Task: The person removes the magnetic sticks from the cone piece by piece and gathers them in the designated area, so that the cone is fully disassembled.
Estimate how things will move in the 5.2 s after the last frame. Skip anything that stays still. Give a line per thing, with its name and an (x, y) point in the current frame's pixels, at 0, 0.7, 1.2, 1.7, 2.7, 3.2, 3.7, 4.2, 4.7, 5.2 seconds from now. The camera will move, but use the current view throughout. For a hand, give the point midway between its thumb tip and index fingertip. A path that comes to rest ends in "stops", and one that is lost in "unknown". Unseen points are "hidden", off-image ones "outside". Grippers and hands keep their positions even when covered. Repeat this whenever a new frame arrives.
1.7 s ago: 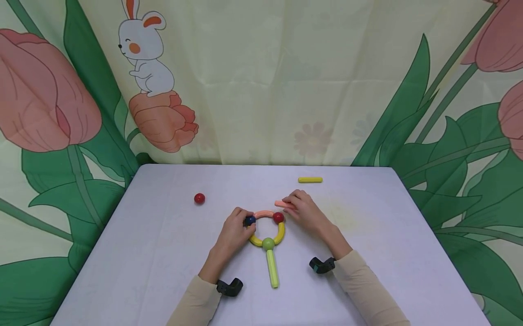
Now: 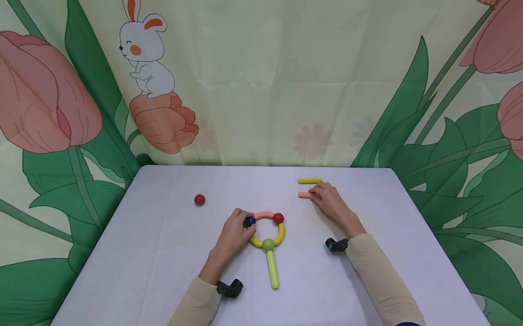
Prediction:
green straight magnetic stick: (273, 270) (273, 270) (273, 270) (273, 270) (273, 270) (273, 270) (273, 270) (278, 268) (290, 251) (296, 239)
yellow curved magnetic stick: (281, 235) (281, 235) (281, 235) (281, 235) (281, 235) (281, 235) (281, 235) (282, 230) (278, 223) (272, 217)
pink curved magnetic stick: (264, 215) (264, 215) (264, 215) (264, 215) (264, 215) (264, 215) (264, 215) (261, 214) (253, 215) (247, 218)
red magnetic ball: (279, 218) (279, 218) (279, 218) (279, 218) (279, 218) (279, 218) (279, 218) (276, 215) (266, 211) (257, 210)
blue magnetic ball: (250, 221) (250, 221) (250, 221) (250, 221) (250, 221) (250, 221) (250, 221) (249, 223) (246, 229) (247, 235)
green magnetic ball: (269, 244) (269, 244) (269, 244) (269, 244) (269, 244) (269, 244) (269, 244) (271, 243) (274, 238) (276, 230)
left hand: (256, 222) (256, 222) (256, 222) (256, 222) (256, 221) (256, 222) (256, 222) (257, 222) (255, 228) (255, 234)
right hand: (312, 196) (312, 189) (312, 187) (314, 190) (295, 214) (285, 232) (274, 251) (276, 252) (283, 245) (285, 234)

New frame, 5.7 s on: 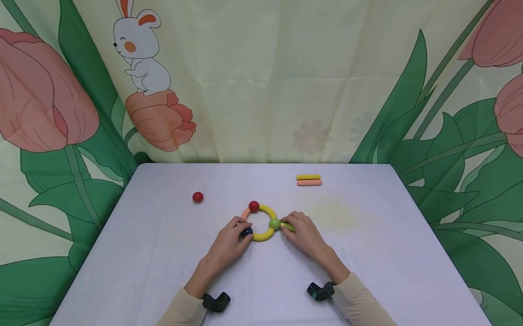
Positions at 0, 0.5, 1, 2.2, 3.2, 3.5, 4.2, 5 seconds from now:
green straight magnetic stick: (295, 229) (295, 229) (298, 227) (300, 227) (305, 211) (307, 203) (307, 192) (309, 188)
right hand: (284, 227) (284, 227) (287, 225) (301, 228) (307, 212) (309, 204) (310, 193) (312, 188)

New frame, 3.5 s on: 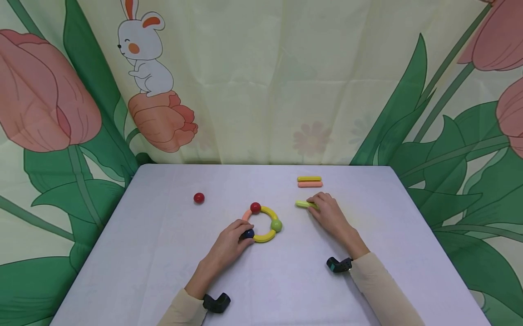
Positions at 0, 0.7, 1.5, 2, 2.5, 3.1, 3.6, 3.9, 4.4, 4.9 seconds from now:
green straight magnetic stick: (308, 205) (309, 193) (310, 189) stops
right hand: (311, 206) (311, 194) (313, 190) (313, 188) (314, 187) (318, 187) (318, 187) (314, 187) (304, 195) (291, 206)

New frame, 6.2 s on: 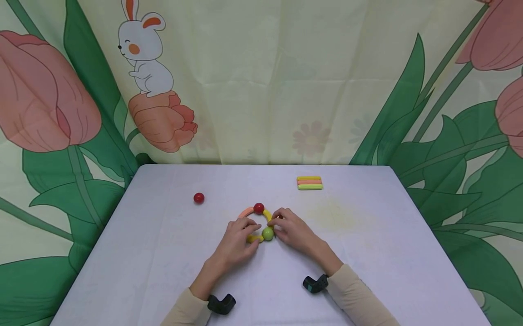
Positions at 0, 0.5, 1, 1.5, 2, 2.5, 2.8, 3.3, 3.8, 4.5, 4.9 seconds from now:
yellow curved magnetic stick: (253, 238) (249, 241) (249, 241) (248, 241) (248, 242) (248, 242) (248, 242) (237, 233) (231, 231) (223, 228) (222, 227)
green magnetic ball: (268, 234) (263, 239) (261, 239) (260, 239) (260, 239) (260, 240) (259, 241) (256, 243) (247, 247) (222, 245) (216, 242)
left hand: (263, 235) (266, 241) (266, 241) (266, 242) (265, 242) (265, 242) (264, 243) (264, 245) (257, 247) (228, 244) (222, 241)
right hand: (274, 229) (269, 236) (266, 238) (266, 238) (269, 237) (268, 236) (270, 235) (270, 224) (273, 223) (277, 222) (278, 222)

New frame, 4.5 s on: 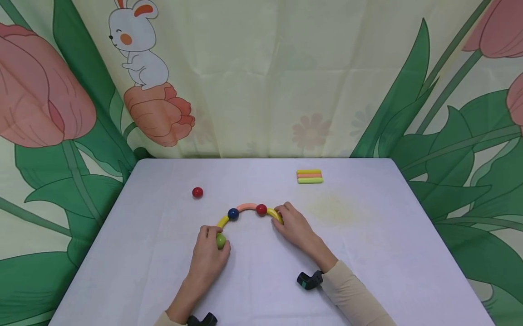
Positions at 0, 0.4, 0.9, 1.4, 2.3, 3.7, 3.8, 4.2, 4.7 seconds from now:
green magnetic ball: (221, 240) (215, 238) (210, 236) (209, 235) hidden (207, 236) stops
left hand: (227, 239) (220, 236) (216, 235) (213, 233) (232, 222) (266, 215) stops

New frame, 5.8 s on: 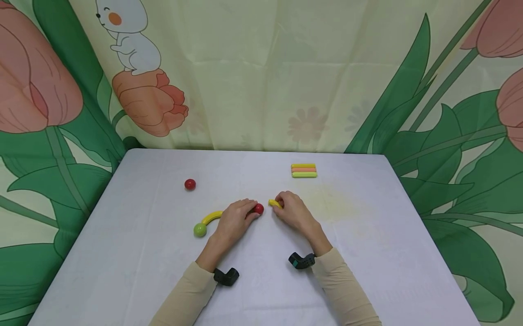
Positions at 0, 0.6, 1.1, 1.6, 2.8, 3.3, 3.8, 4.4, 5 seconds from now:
yellow curved magnetic stick: (277, 205) (287, 198) (297, 192) (310, 187) (318, 184) stops
right hand: (278, 206) (289, 198) (299, 192) (312, 185) (322, 184) (319, 178) (296, 180) (269, 190) (254, 204)

